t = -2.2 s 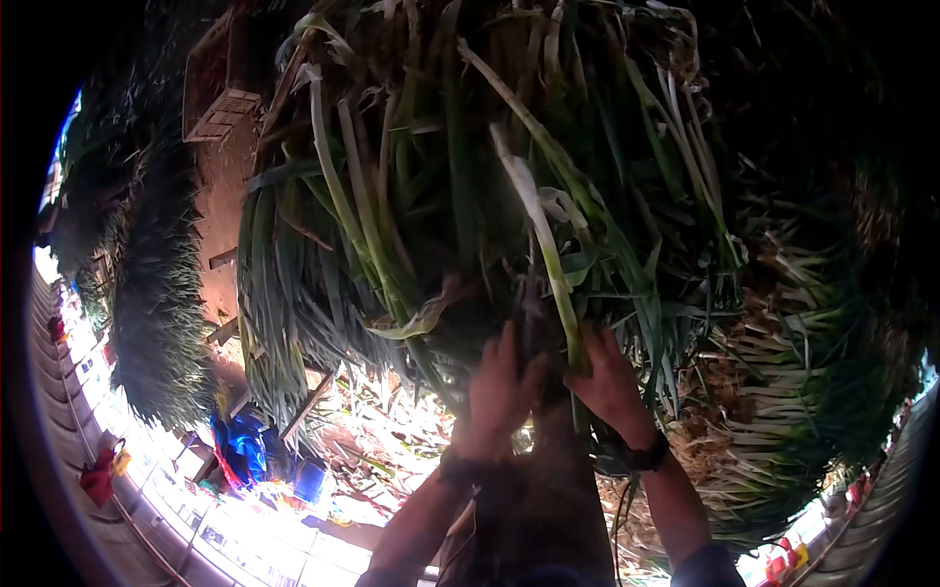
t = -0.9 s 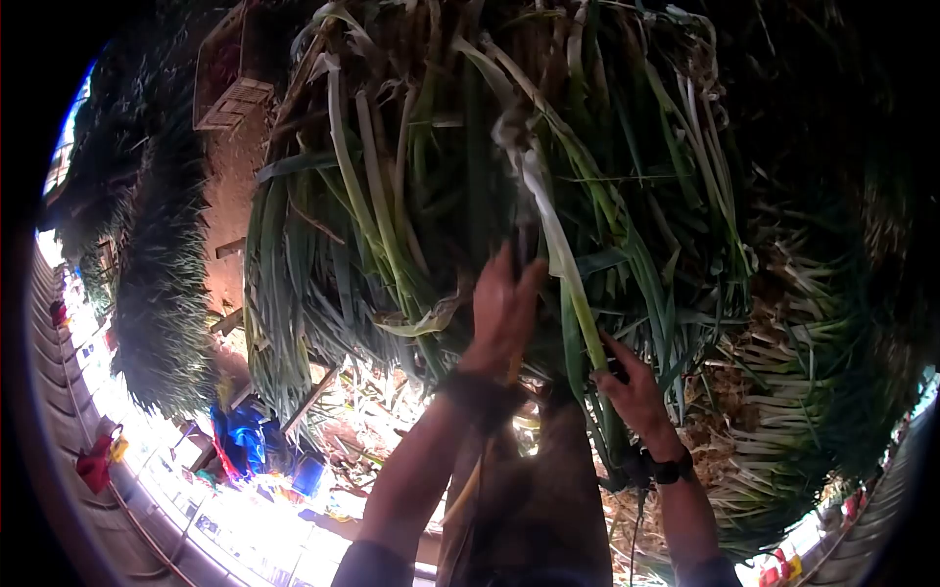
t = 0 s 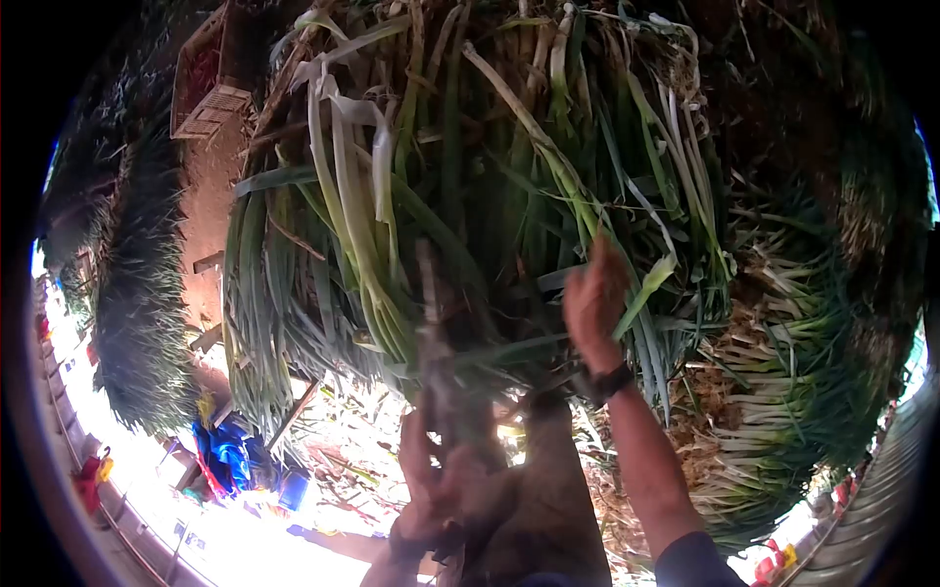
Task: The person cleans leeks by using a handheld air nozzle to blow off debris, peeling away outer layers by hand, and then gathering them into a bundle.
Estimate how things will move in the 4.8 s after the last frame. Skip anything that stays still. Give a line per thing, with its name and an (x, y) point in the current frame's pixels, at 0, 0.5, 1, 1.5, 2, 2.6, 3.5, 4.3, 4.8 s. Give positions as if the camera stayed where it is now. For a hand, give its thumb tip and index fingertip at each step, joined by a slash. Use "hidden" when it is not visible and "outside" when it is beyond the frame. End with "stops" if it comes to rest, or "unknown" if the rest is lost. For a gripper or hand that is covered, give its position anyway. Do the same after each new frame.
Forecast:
handheld metal air nozzle: (435, 352) (555, 379) (560, 400) (543, 343) (580, 466) (599, 424) (523, 343) (369, 293) (426, 294)
long leek with loose leaves: (576, 191) (584, 262) (586, 322) (597, 323) (604, 327) (601, 305) (548, 320) (333, 215) (333, 215)
left hand: (458, 442)/(420, 392) (559, 448)/(529, 399) (568, 458)/(547, 412) (562, 388)/(532, 354) (582, 518)/(571, 465) (591, 505)/(570, 451) (512, 388)/(493, 334) (377, 371)/(356, 318) (424, 369)/(405, 315)
right hand: (573, 266)/(599, 232) (611, 333)/(621, 296) (601, 437)/(611, 377) (621, 430)/(620, 381) (623, 421)/(626, 359) (626, 404)/(634, 347) (581, 481)/(587, 405) (547, 224)/(568, 201) (511, 176)/(526, 151)

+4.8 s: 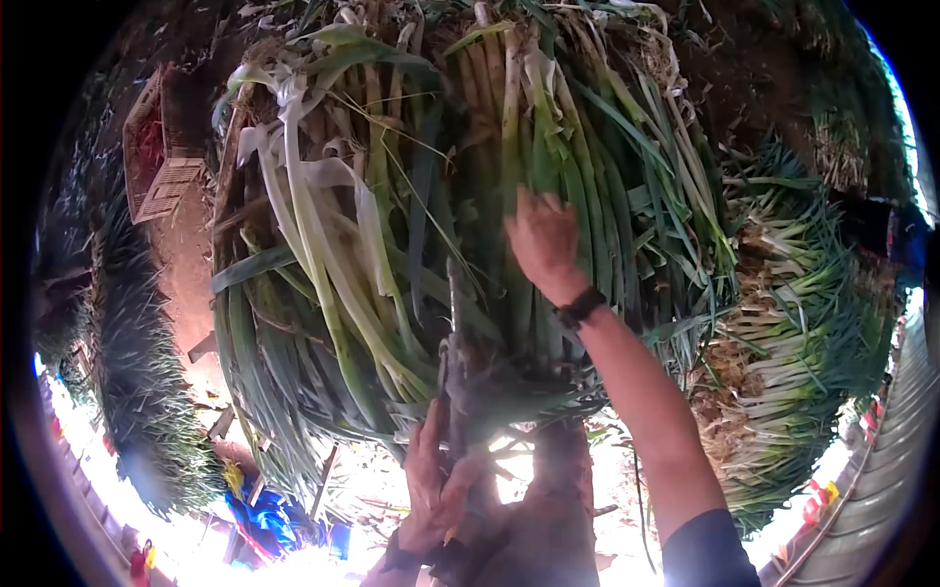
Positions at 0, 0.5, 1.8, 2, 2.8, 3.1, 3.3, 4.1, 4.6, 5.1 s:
handheld metal air nozzle: (454, 374) (448, 378) (581, 443) (581, 364) (284, 455) (413, 411) (480, 401) (589, 411) (583, 293) (576, 354)
thick leek with trailing peel: (511, 161) (498, 152) (577, 316) (578, 320) (272, 329) (328, 283) stops
thick leek with broad leaves: (554, 151) (554, 151) (554, 151) (554, 151) (554, 151) (554, 151) (547, 132) (607, 320) (595, 341) (653, 358)
left hand: (473, 454)/(436, 398) (467, 460)/(429, 407) (589, 505)/(566, 462) (595, 420)/(557, 382) (344, 493)/(323, 460) (455, 489)/(400, 442) (506, 484)/(457, 436) (597, 488)/(568, 436) (597, 335)/(566, 304) (570, 403)/(543, 357)
right hand: (509, 215)/(520, 184) (491, 186)/(504, 163) (619, 386)/(612, 352) (651, 384)/(616, 355) (449, 533)/(437, 470) (504, 224)/(517, 173) (545, 165)/(563, 128) (631, 392)/(619, 356) (626, 413)/(616, 380) (682, 480)/(659, 421)

